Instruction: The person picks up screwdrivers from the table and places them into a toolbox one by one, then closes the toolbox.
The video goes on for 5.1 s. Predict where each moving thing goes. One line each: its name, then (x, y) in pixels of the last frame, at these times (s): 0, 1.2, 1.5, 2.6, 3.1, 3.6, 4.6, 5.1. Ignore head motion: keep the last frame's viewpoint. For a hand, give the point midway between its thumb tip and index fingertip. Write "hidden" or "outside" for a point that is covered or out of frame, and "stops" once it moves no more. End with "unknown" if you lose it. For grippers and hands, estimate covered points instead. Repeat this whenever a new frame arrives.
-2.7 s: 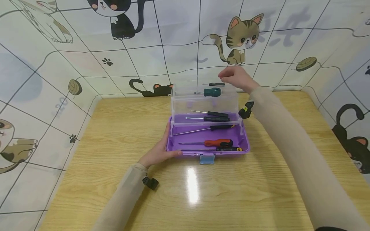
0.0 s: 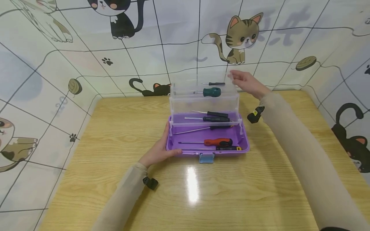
right hand: (234, 75) (240, 86) (240, 89) (249, 88) (247, 88) (250, 90) (257, 108) (254, 89)

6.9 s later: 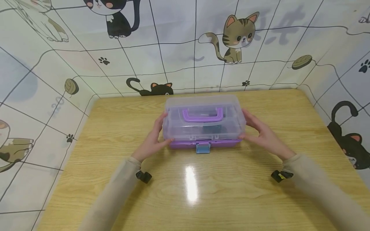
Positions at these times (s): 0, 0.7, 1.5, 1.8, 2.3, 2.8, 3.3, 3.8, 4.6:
left hand: (173, 127) (173, 122) (171, 108) stops
right hand: (244, 123) (240, 121) (236, 142) (226, 147) (212, 149) (209, 153) (209, 145) (209, 138) (207, 138)

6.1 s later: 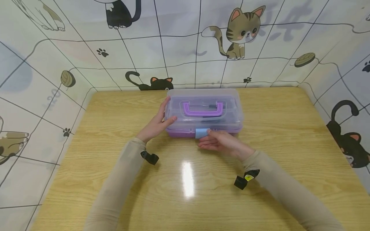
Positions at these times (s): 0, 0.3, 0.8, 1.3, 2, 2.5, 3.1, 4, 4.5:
left hand: (174, 107) (174, 107) (174, 107) (175, 108) (174, 107) (173, 105) (161, 105) (136, 99) (135, 102)
right hand: (206, 136) (206, 136) (206, 135) (209, 134) (207, 134) (206, 130) (234, 134) (271, 96) (274, 97)

